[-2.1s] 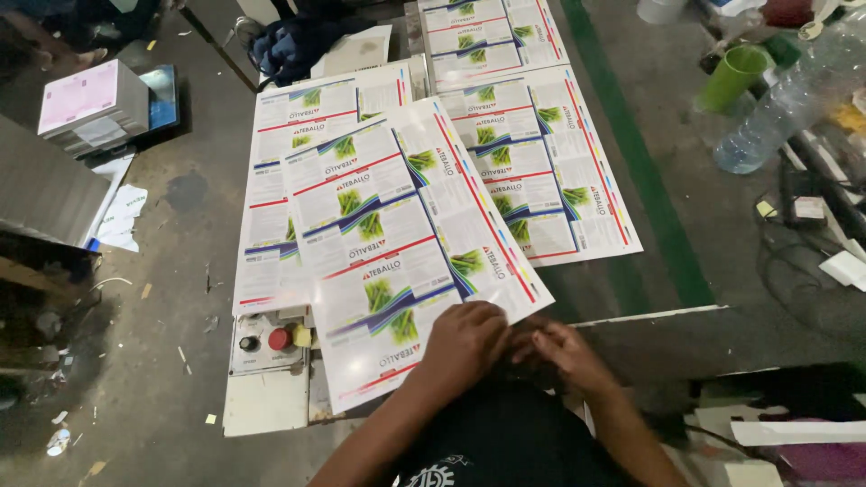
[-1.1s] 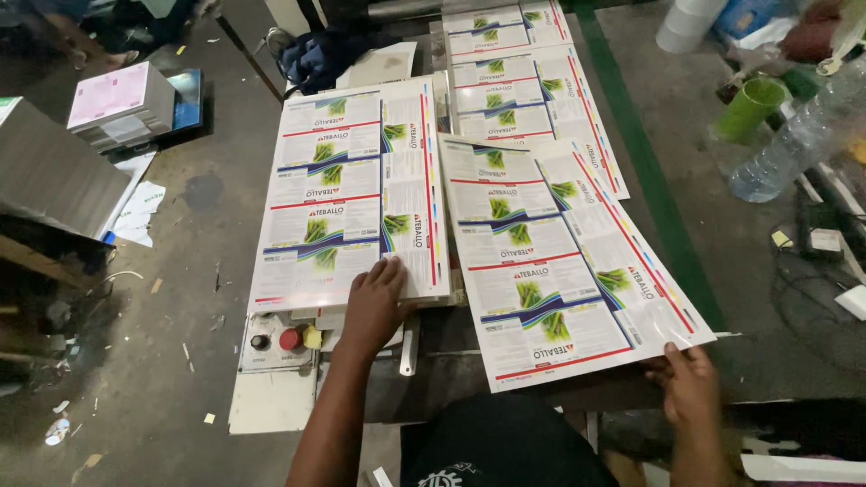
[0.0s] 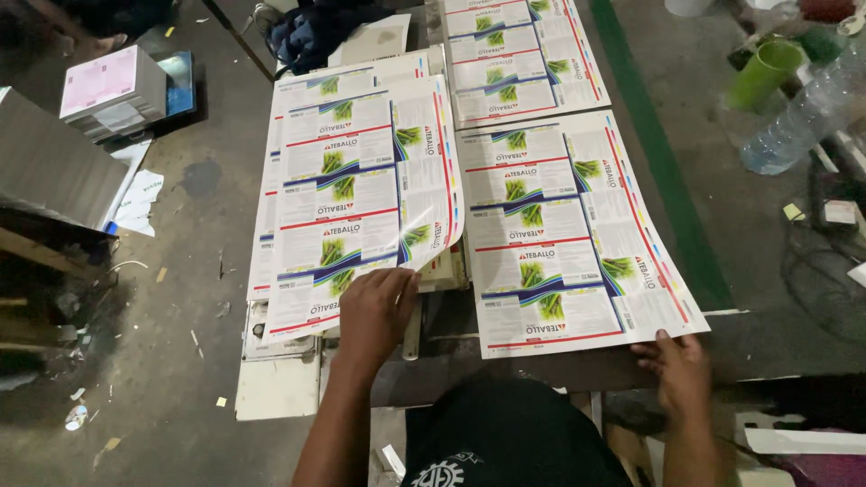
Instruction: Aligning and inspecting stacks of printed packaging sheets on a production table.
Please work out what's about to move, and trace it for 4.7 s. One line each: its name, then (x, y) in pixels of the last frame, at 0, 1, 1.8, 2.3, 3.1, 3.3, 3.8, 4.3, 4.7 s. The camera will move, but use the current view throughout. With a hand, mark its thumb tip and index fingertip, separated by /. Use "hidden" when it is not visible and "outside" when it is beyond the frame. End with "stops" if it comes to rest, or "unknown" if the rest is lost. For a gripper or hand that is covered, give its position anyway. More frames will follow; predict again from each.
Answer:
printed packaging sheet: (575, 230) (541, 59) stops
printed packaging sheet: (363, 206) (436, 260) (559, 234) (594, 242) (577, 226) (569, 211) (522, 12) stops
printed packaging sheet: (332, 84) (332, 84) (332, 84) (350, 175) (367, 197) (374, 202) (394, 216) (446, 244) (520, 235)
left hand: (414, 278)/(410, 278) (531, 349)/(520, 338) (419, 282)/(403, 250) (393, 260)/(390, 261) (411, 272)/(404, 274) (414, 274)/(408, 274) (447, 289)/(442, 289) (528, 353)/(520, 334) (445, 286)/(440, 274)
right hand: (661, 333)/(658, 323) (542, 340)/(528, 339) (665, 319)/(664, 307) (693, 344)/(690, 333) (658, 330)/(654, 321) (647, 301)/(643, 295) (598, 318)/(592, 305) (547, 323)/(538, 318) (634, 313)/(629, 305)

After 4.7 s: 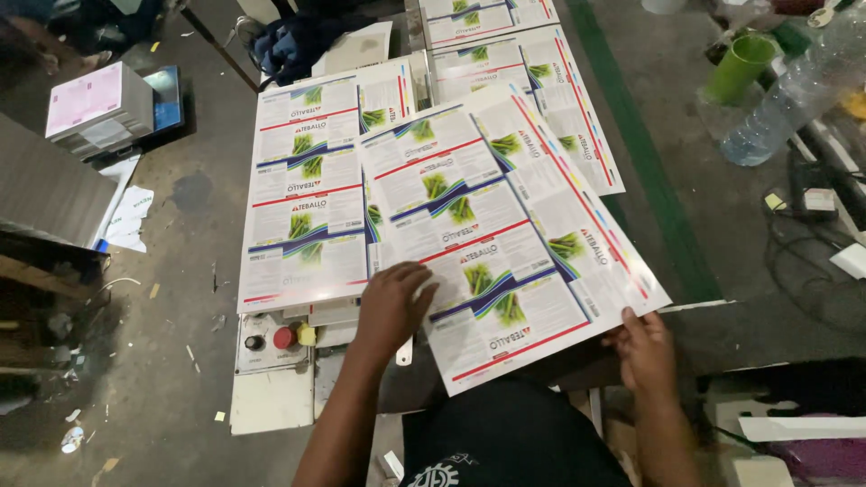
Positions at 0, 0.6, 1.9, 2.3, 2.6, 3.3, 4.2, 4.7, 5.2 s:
printed packaging sheet: (503, 237) (583, 239) (488, 72) stops
printed packaging sheet: (329, 185) (344, 179) (349, 219) (413, 264) (435, 254) (557, 242) (563, 242) (544, 205) (491, 77)
printed packaging sheet: hidden hidden (301, 167) (301, 167) (301, 167) (301, 167) (334, 208) (334, 219) (381, 263)
left hand: (436, 291)/(431, 278) (399, 276)/(389, 269) (414, 291)/(411, 291) (522, 335)/(507, 337) (495, 330)/(488, 312) (397, 284)/(377, 255) (399, 272)/(390, 278) (400, 279)/(392, 281) (506, 328)/(496, 322)
right hand: (626, 310)/(621, 303) (682, 336)/(682, 326) (633, 309)/(632, 295) (540, 332)/(528, 320) (564, 318)/(558, 309) (667, 321)/(668, 313) (674, 332)/(675, 322) (649, 299)/(647, 290) (547, 326)/(536, 313)

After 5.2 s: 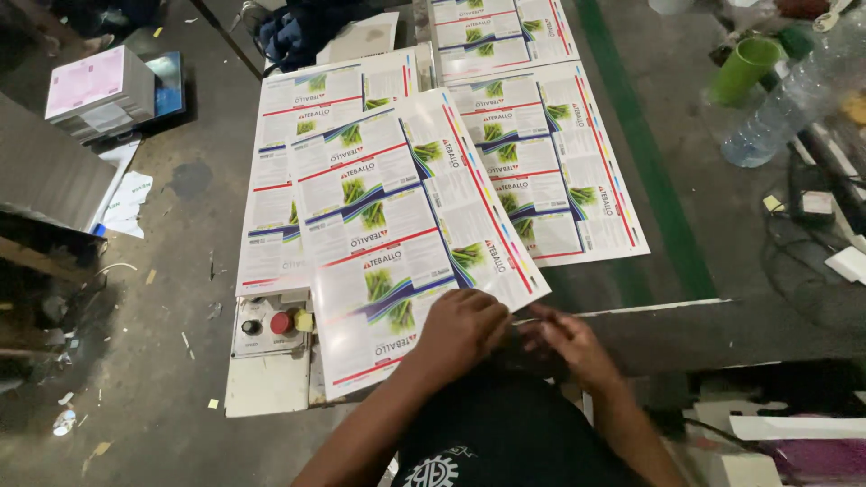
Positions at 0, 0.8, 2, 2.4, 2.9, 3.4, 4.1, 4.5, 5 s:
printed packaging sheet: (409, 241) (537, 218) (562, 235) (547, 213) (505, 68) stops
printed packaging sheet: (311, 135) (311, 135) (348, 197) (353, 204) (375, 219) (422, 242) (543, 231) (571, 238) (568, 239)
printed packaging sheet: hidden hidden (328, 84) (328, 84) (328, 84) (328, 84) (328, 84) (337, 174) (348, 191)
left hand: (507, 323)/(498, 317) (409, 271)/(403, 257) (400, 269)/(393, 272) (408, 274)/(403, 276) (451, 296)/(444, 294) (509, 360)/(507, 334) (408, 278)/(387, 247) (398, 282)/(390, 267) (396, 265)/(389, 268)
right hand: (546, 324)/(535, 311) (639, 311)/(634, 303) (664, 336)/(659, 329) (641, 302)/(638, 296) (585, 320)/(578, 306) (534, 327)/(525, 323) (653, 319)/(651, 309) (675, 338)/(674, 328) (671, 342)/(670, 332)

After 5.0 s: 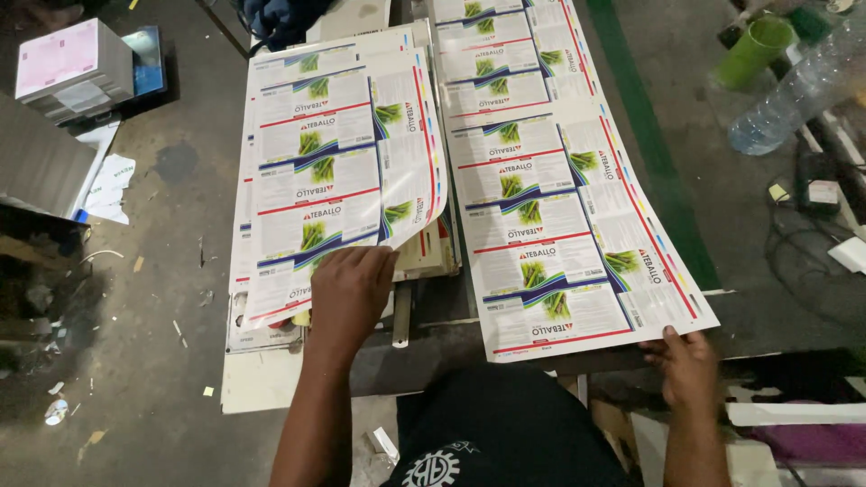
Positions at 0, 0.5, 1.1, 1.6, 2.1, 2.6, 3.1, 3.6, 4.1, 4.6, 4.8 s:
printed packaging sheet: (571, 230) (553, 197) outside stops
printed packaging sheet: (345, 187) (345, 195) (407, 237) (399, 265) (404, 258) (561, 236) (580, 214) (589, 165) outside stops
printed packaging sheet: (325, 58) (325, 58) (325, 58) (325, 58) (325, 58) (325, 58) (332, 142) (352, 140) (332, 169) (406, 210) (430, 203)
left hand: (393, 257)/(386, 261) (403, 264)/(397, 266) (483, 309)/(476, 308) (508, 351)/(505, 333) (463, 326)/(460, 307) (424, 287)/(391, 236) (394, 263)/(394, 262) (394, 264)/(389, 260) (399, 265)/(393, 264) (510, 312)/(506, 293) (520, 323)/(516, 297)
right hand: (668, 329)/(667, 318) (637, 284)/(635, 278) (546, 311)/(539, 294) (519, 313)/(508, 310) (526, 305)/(521, 297) (661, 333)/(659, 322) (649, 316)/(647, 309) (608, 280)/(602, 277) (589, 268)/(584, 260) (514, 298)/(502, 287) (536, 292)/(528, 287)

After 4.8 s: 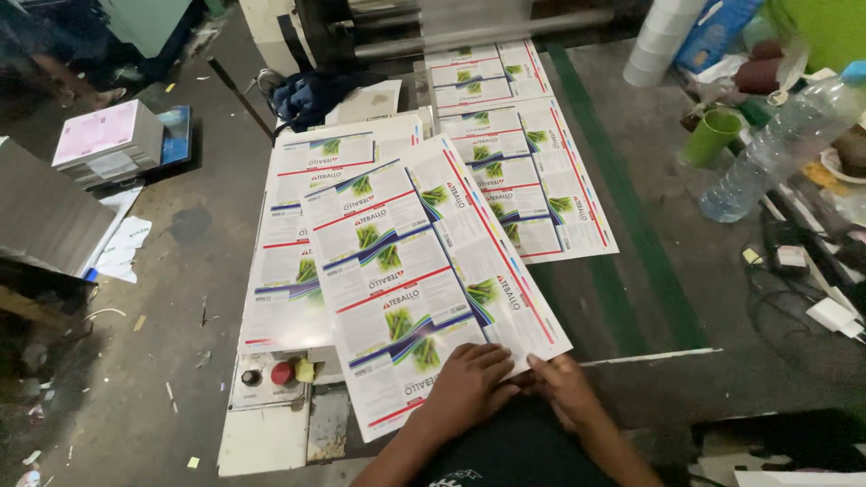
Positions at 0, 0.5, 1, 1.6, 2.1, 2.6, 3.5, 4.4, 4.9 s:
printed packaging sheet: (422, 284) (504, 251) (559, 258) (537, 239) (495, 111) stops
printed packaging sheet: (311, 189) (311, 189) (311, 189) (371, 198) (377, 210) (425, 271) (547, 262) (556, 275) (539, 242)
printed packaging sheet: hidden hidden hidden (346, 132) (346, 132) (346, 132) (346, 132) (354, 229) (362, 237)
left hand: (513, 390)/(509, 363) (426, 324)/(426, 310) (411, 347)/(392, 303) (406, 305)/(402, 302) (411, 313)/(409, 312) (521, 371)/(507, 364) (421, 329)/(397, 288) (412, 304)/(404, 305) (426, 309)/(421, 310)
right hand: (531, 359)/(523, 354) (612, 348)/(607, 343) (667, 372)/(665, 364) (648, 369)/(646, 360) (629, 334)/(624, 325) (532, 365)/(518, 359) (652, 350)/(649, 345) (658, 371)/(656, 364) (632, 324)/(628, 319)

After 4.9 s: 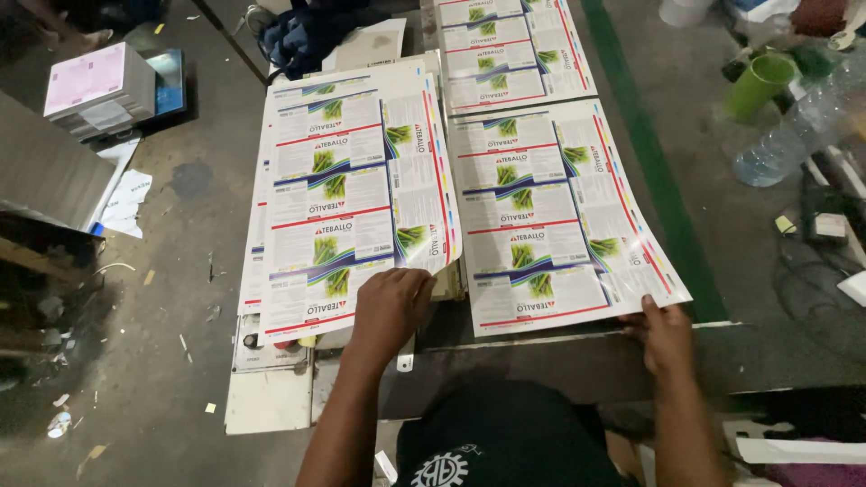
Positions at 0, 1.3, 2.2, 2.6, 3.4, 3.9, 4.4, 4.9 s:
printed packaging sheet: (558, 216) (511, 65) stops
printed packaging sheet: (359, 210) (466, 249) (575, 250) (571, 248) (519, 86) stops
printed packaging sheet: (336, 84) (336, 84) (338, 183) (354, 209) (367, 225) (419, 256) (504, 239) (581, 249)
left hand: (431, 283)/(425, 285) (441, 303)/(437, 291) (387, 271)/(385, 270) (408, 281)/(401, 282) (433, 303)/(428, 299) (523, 356)/(517, 334) (410, 288)/(406, 274) (401, 299)/(384, 274)
right hand: (647, 298)/(643, 292) (604, 317)/(597, 309) (696, 353)/(692, 344) (686, 354)/(682, 344) (627, 318)/(625, 304) (537, 326)/(525, 321) (627, 314)/(624, 304) (683, 342)/(684, 332)

